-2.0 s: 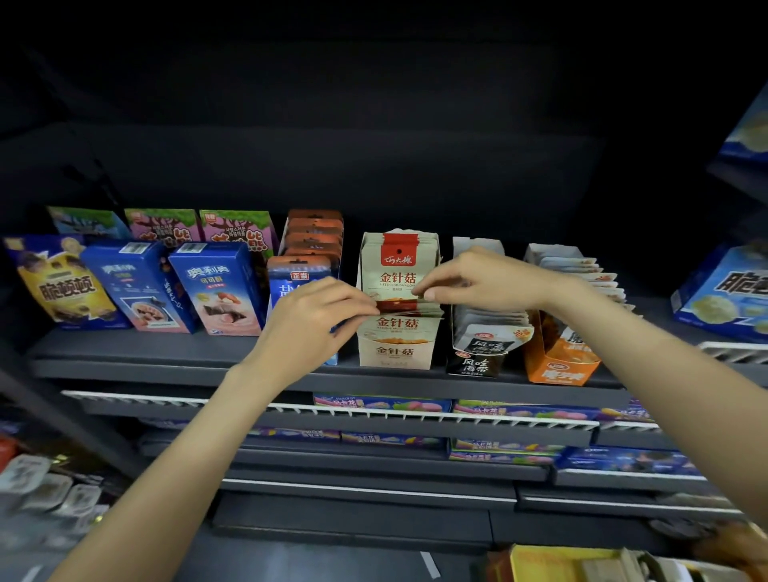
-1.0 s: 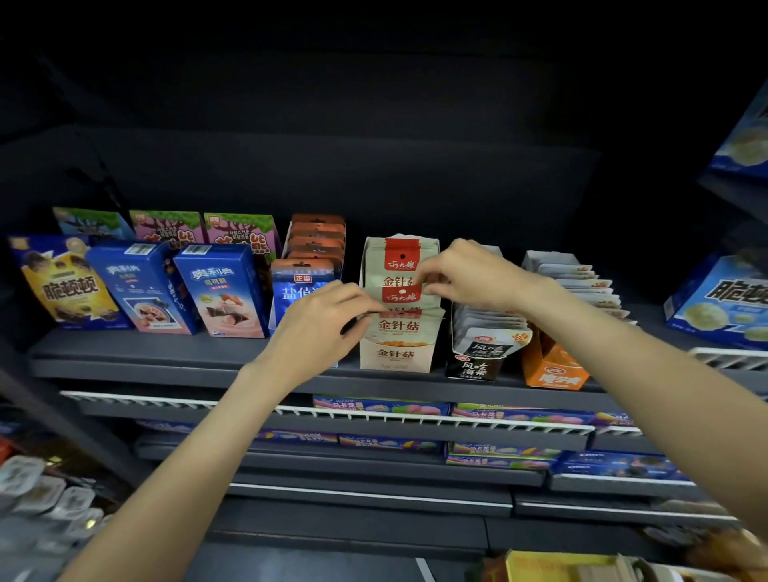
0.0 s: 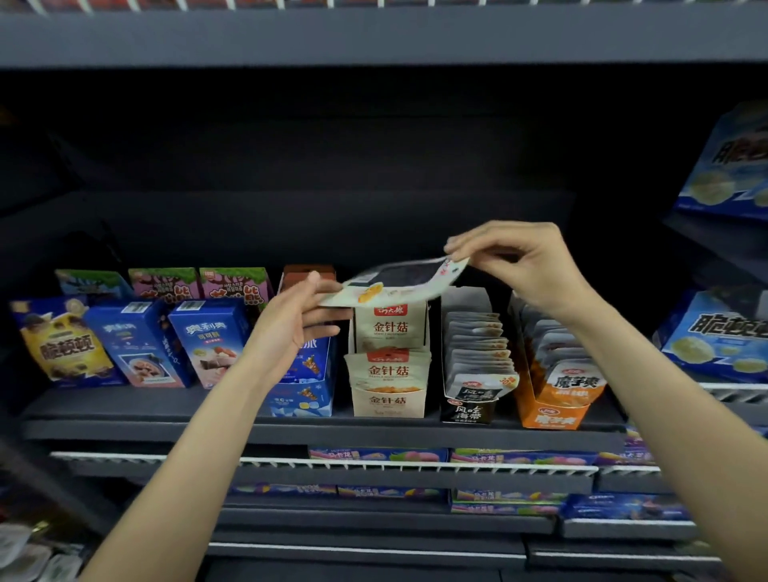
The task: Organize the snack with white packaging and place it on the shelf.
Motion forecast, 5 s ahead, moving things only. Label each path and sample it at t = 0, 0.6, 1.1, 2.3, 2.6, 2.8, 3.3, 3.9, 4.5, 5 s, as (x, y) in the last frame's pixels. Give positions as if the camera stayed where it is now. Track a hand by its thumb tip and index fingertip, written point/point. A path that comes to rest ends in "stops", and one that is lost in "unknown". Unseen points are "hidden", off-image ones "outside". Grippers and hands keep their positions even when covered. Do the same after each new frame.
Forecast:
white enoki mushroom snack pouch: (396, 283) (395, 287) (408, 262) (381, 329) stops
white enoki mushroom snack pouch: hidden hidden hidden hidden (381, 364) (383, 365) (382, 363) (383, 363) (395, 264) (419, 290)
left hand: (322, 277)/(343, 284) (334, 301)/(329, 284) (350, 283)/(352, 291) (360, 347)/(368, 338) (363, 351)/(371, 342) (373, 350)/(381, 343) (371, 347)/(387, 338) (368, 340)/(375, 340) (359, 295)/(364, 285) (367, 313)/(396, 306)
right hand: (462, 258)/(449, 254) (467, 280)/(454, 274) (470, 238)/(471, 235) (396, 325)/(394, 317) (413, 353)/(403, 352) (415, 365)/(402, 360) (414, 366)/(401, 364) (404, 338)/(402, 330) (470, 238)/(464, 240) (464, 260)/(457, 236)

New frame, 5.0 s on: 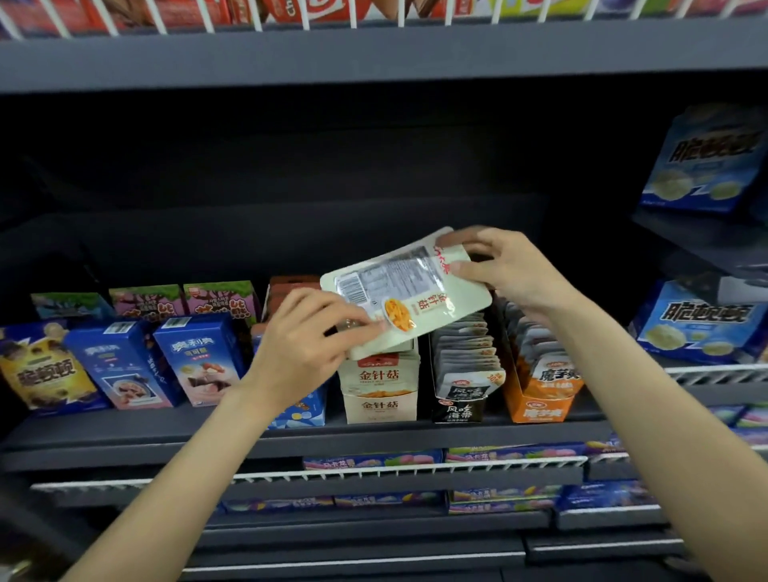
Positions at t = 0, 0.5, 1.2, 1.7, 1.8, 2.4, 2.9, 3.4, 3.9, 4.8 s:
white enoki mushroom snack pouch: (404, 293) (405, 289) (413, 261) (371, 338) (371, 336) (374, 344) stops
white enoki mushroom snack pouch: hidden hidden hidden hidden hidden (380, 365) (378, 352) (401, 274) (406, 263) (419, 281)
left hand: (355, 319)/(383, 311) (368, 336)/(388, 316) (355, 347)/(360, 344) (347, 385)/(359, 366) (346, 383)/(358, 366) (349, 376)/(357, 368) (351, 379)/(358, 371) (346, 326)/(329, 310) (346, 303)/(343, 294) (349, 327)/(361, 312)
right hand: (447, 263)/(439, 240) (444, 242)/(429, 221) (455, 229)/(456, 230) (381, 310)/(387, 295) (383, 312)/(390, 288) (388, 345)/(382, 346) (384, 335)/(364, 324) (438, 236)/(433, 233) (462, 235)/(456, 235) (472, 250)/(456, 229)

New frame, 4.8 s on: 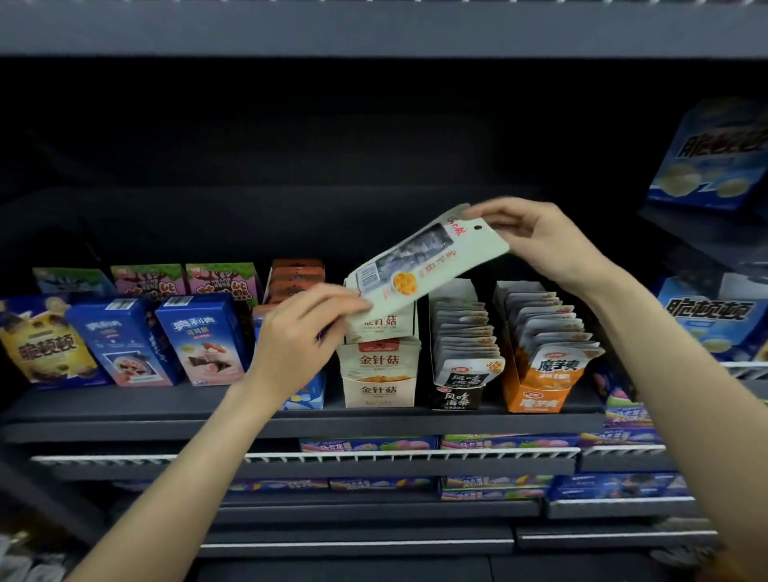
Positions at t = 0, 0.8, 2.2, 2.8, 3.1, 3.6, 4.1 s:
white enoki mushroom snack pouch: (424, 265) (383, 306) (371, 294) hidden hidden hidden hidden
white enoki mushroom snack pouch: hidden hidden (378, 335) (411, 253) (404, 252) (432, 268) (437, 272)
left hand: (352, 309)/(365, 295) (352, 365)/(360, 348) (348, 380)/(359, 360) (344, 290)/(351, 284) (338, 277)/(344, 276) (392, 339)/(387, 324) (360, 297)/(381, 292)
right hand: (478, 236)/(462, 214) (397, 272)/(398, 264) (370, 323)/(359, 310) (452, 226)/(451, 215) (463, 218)/(455, 223) (496, 242)/(482, 228) (488, 248)/(483, 233)

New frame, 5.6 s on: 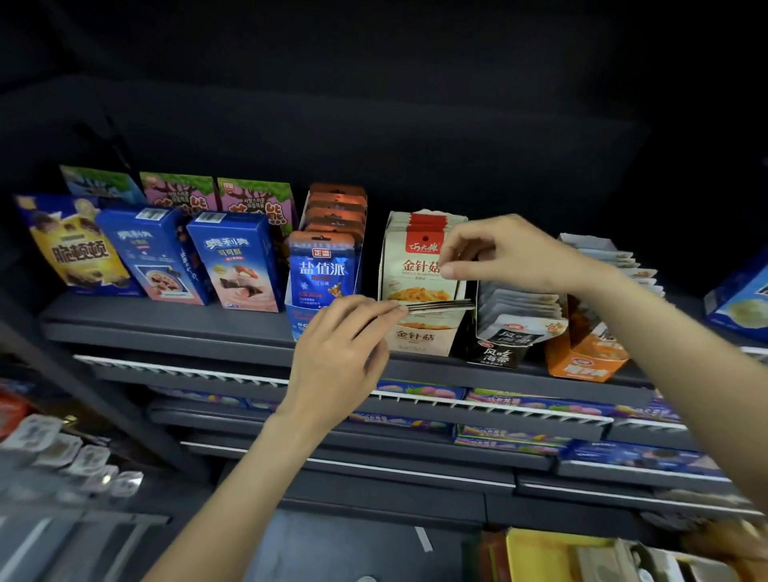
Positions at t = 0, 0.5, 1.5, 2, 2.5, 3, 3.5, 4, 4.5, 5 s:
white enoki mushroom snack pouch: hidden (422, 295) (510, 200) (495, 220) (502, 199) (495, 184) (425, 259) (423, 260) hidden hidden
white enoki mushroom snack pouch: hidden hidden hidden hidden hidden hidden hidden (429, 293) (428, 272) (490, 175)
left hand: (378, 327)/(397, 304) (377, 333)/(396, 308) (428, 218)/(449, 216) (426, 247)/(424, 202) (411, 222)/(431, 228) (405, 270)/(409, 272) (393, 307)/(396, 301) (390, 304)/(395, 301) (402, 307)/(398, 297) (401, 213)/(409, 202)
right hand: (439, 273)/(437, 269) (424, 279)/(419, 277) (591, 169)/(583, 153) (571, 223)/(549, 221) (574, 184)/(568, 176) (566, 147)/(561, 141) (442, 228)/(455, 229) (433, 283)/(431, 271) (438, 244)/(431, 237) (575, 142)/(575, 129)

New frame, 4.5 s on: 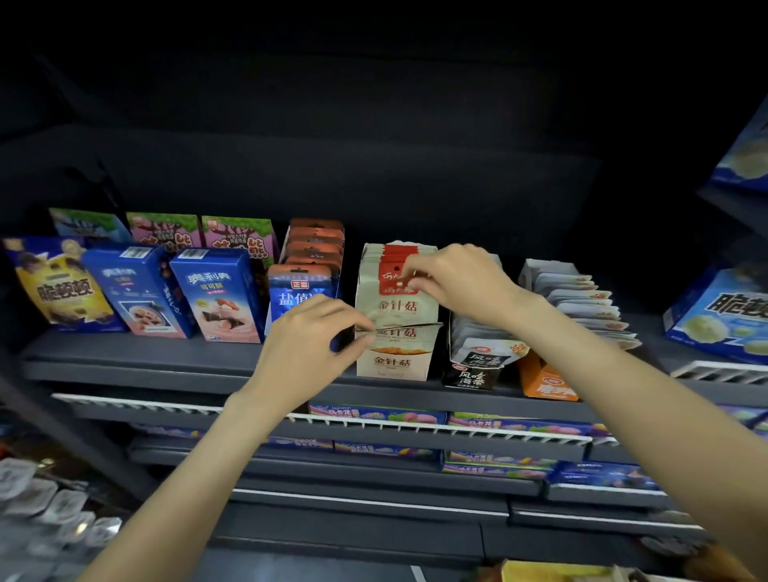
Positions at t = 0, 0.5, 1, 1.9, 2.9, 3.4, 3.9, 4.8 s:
white enoki mushroom snack pouch: (400, 299) (447, 211) (471, 204) (468, 236) (403, 283) (393, 290) (397, 277) hidden
white enoki mushroom snack pouch: hidden hidden hidden hidden hidden hidden (396, 316) (455, 269)
left hand: (374, 334)/(371, 324) (368, 246)/(374, 236) (361, 218)/(391, 234) (409, 290)/(406, 265) (369, 334)/(379, 333) (363, 332)/(376, 329) (367, 334)/(376, 329) (371, 269)/(381, 258)
right hand: (407, 272)/(402, 266) (519, 180)/(518, 170) (561, 162)/(532, 171) (548, 190)/(525, 177) (415, 248)/(416, 246) (392, 285)/(399, 276) (407, 295)/(395, 283) (525, 237)/(511, 233)

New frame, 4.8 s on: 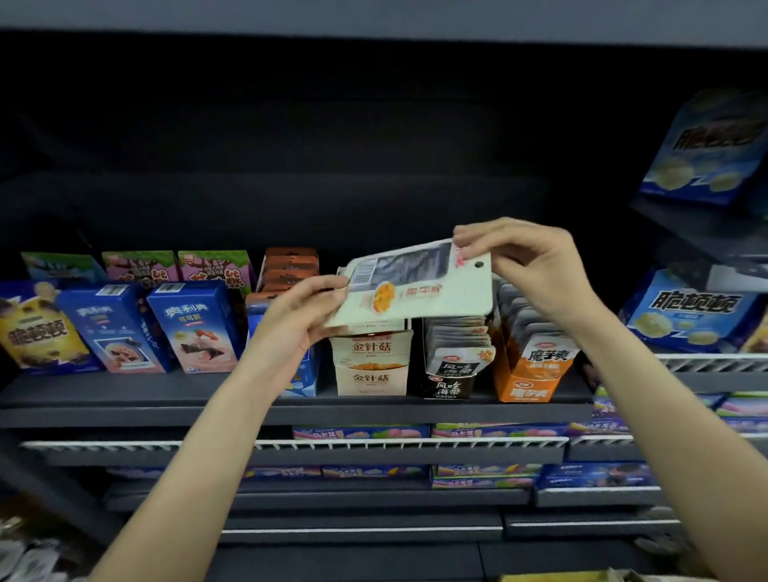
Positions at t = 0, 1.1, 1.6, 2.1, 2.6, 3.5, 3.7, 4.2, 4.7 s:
white enoki mushroom snack pouch: (414, 284) (404, 242) (359, 315) (365, 312) stops
white enoki mushroom snack pouch: hidden hidden (367, 351) (369, 348) (367, 344) (325, 230) (341, 240) (376, 264) (365, 248)
left hand: (342, 291)/(350, 280) (347, 318)/(355, 303) (334, 354)/(342, 341) (336, 336)/(344, 327) (338, 314)/(337, 322) (256, 204)/(265, 205) (270, 206)/(273, 180) (301, 220)/(320, 204) (324, 237)/(314, 196)
right hand: (475, 252)/(462, 249) (463, 224)/(459, 217) (376, 276)/(369, 275) (387, 285)/(396, 258) (407, 348)/(407, 316) (341, 287)/(343, 256) (381, 265)/(379, 241) (412, 290)/(415, 267) (392, 312)/(379, 284)

